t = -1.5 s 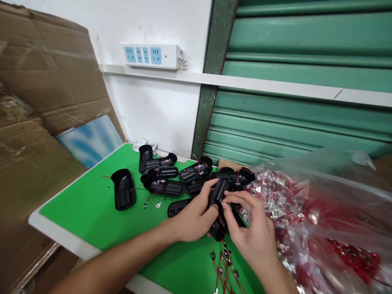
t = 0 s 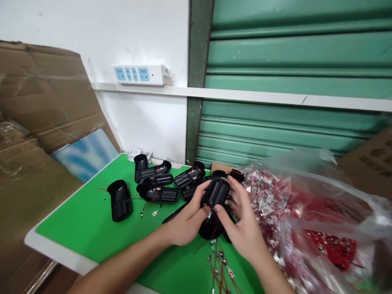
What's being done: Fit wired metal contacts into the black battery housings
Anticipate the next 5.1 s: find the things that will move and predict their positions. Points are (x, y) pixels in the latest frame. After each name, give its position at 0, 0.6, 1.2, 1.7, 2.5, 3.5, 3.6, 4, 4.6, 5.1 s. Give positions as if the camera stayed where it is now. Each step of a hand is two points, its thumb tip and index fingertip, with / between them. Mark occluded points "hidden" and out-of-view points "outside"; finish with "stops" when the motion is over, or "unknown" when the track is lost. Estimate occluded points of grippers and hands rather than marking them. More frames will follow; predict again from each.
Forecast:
black battery housing: (214, 204) (212, 209) (212, 209) (192, 184) (193, 186) (207, 211) (207, 212) (209, 207) (208, 207) (207, 204)
metal contact with red wire: hidden hidden hidden hidden (212, 232) (215, 205) (215, 205) (214, 203) (212, 204) (211, 214)
left hand: (212, 205)/(213, 181) (212, 208)/(214, 196) (210, 210)/(213, 195) (197, 182)/(192, 172) (191, 182)/(194, 171) (209, 199)/(213, 194) (209, 199)/(213, 194) (207, 202)/(211, 193) (208, 203)/(210, 192) (208, 204)/(207, 189)
right hand: (221, 203)/(229, 178) (213, 207)/(219, 183) (213, 207)/(219, 184) (213, 240)/(213, 250) (217, 234)/(215, 239) (218, 206)/(217, 205) (218, 206)/(216, 206) (218, 205)/(216, 203) (216, 205)/(214, 203) (218, 204)/(217, 189)

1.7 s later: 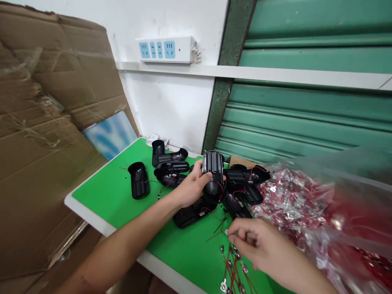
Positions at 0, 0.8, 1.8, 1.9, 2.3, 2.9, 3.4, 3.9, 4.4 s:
black battery housing: (213, 175) (213, 177) (226, 204) (226, 205) (229, 201) stops
metal contact with red wire: hidden (232, 227) (237, 200) (237, 200) (235, 198) (234, 198) (231, 209) (232, 212) (232, 213)
left hand: (220, 173)/(212, 163) (212, 172)/(214, 162) (231, 193)/(232, 188) (231, 193)/(232, 188) (228, 195)/(230, 187) (231, 197)/(230, 186) (229, 198)/(228, 182) (233, 203)/(231, 185) (233, 202)/(232, 185)
right hand: (230, 234)/(229, 243) (239, 231)/(235, 234) (241, 201)/(239, 200) (240, 202)/(238, 201) (240, 200)/(238, 198) (238, 200)/(236, 198) (241, 200)/(241, 183) (236, 203)/(243, 177) (234, 204)/(244, 177)

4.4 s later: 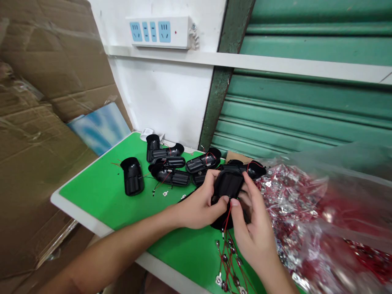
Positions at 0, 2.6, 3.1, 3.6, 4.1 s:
black battery housing: (181, 223) (181, 223) (194, 219) (239, 197) (235, 178)
right hand: (232, 199)/(242, 173) (215, 196)/(214, 187) (211, 199)/(205, 193) (250, 197)/(243, 173) (243, 188)/(242, 173)

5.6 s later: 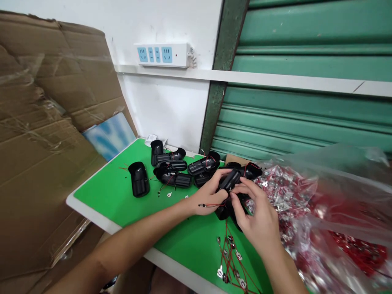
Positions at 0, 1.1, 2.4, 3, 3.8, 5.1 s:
black battery housing: (227, 190) (228, 193) (236, 194) (233, 194) (214, 172) (227, 196)
metal contact with red wire: hidden hidden hidden hidden (226, 232) (258, 186)
left hand: (231, 191)/(234, 173) (231, 197)/(235, 175) (233, 196)/(241, 176) (230, 197)/(241, 180) (219, 167)/(218, 157) (232, 185)/(239, 193)
right hand: (235, 195)/(236, 177) (235, 196)/(239, 184) (235, 195)/(245, 172) (232, 195)/(244, 172) (232, 258)/(227, 259) (254, 185)/(253, 184)

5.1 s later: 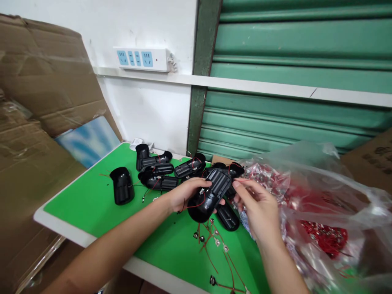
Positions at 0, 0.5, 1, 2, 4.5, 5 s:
black battery housing: (227, 216) (227, 216) (227, 216) (227, 216) (227, 216) (221, 201)
metal contact with red wire: (238, 182) (222, 189) (220, 189) (216, 203) hidden hidden
left hand: (213, 183)/(222, 191) (215, 181)/(215, 189) (216, 185)/(212, 189) (217, 193)/(218, 177) unknown
right hand: (233, 181)/(234, 181) (223, 190)/(222, 193) (220, 190)/(218, 191) (217, 191)/(224, 170) (221, 184)/(231, 166) (213, 207)/(224, 203)

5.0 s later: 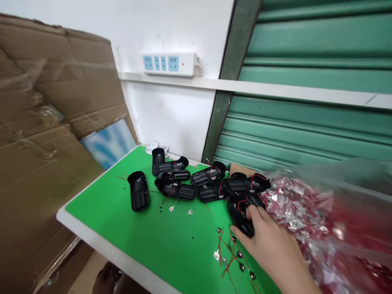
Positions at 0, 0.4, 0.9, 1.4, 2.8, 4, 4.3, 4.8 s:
black battery housing: (243, 217) (237, 224) (249, 208) (234, 201) (237, 204) (239, 203) (238, 204) (241, 204)
right hand: (235, 225)/(248, 221) (245, 237)/(246, 218) (251, 222)/(261, 192) (269, 208)/(270, 197) (249, 212)/(259, 192) (247, 215)/(248, 203) (252, 212)/(256, 203) (250, 211)/(251, 211)

